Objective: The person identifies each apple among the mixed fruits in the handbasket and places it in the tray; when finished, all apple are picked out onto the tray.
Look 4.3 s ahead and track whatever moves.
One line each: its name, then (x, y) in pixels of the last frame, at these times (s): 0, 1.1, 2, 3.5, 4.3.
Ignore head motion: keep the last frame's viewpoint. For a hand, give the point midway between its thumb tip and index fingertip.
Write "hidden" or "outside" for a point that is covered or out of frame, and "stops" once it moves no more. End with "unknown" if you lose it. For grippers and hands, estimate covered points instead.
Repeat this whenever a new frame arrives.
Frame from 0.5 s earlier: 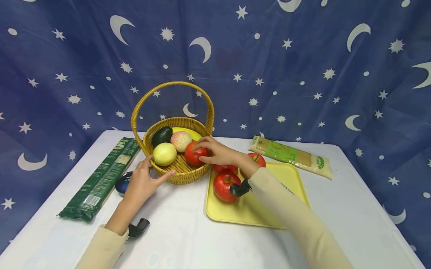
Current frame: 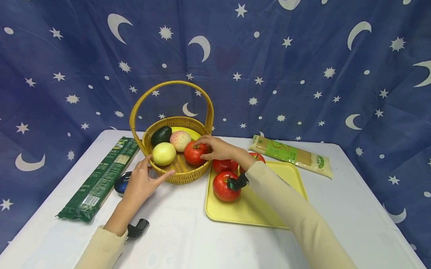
right hand: (197, 152) (189, 156) (189, 158) (193, 151) (194, 149)

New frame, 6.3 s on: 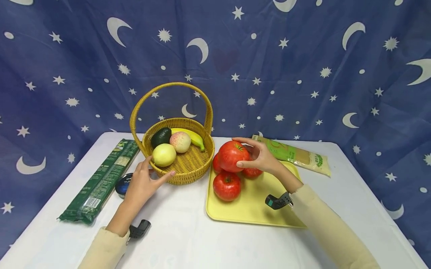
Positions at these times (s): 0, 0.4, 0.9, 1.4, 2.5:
red apple: (234, 156) (243, 162) (253, 170) (256, 179) (260, 192)
right hand: (233, 151) (242, 158) (254, 166) (258, 175) (259, 189)

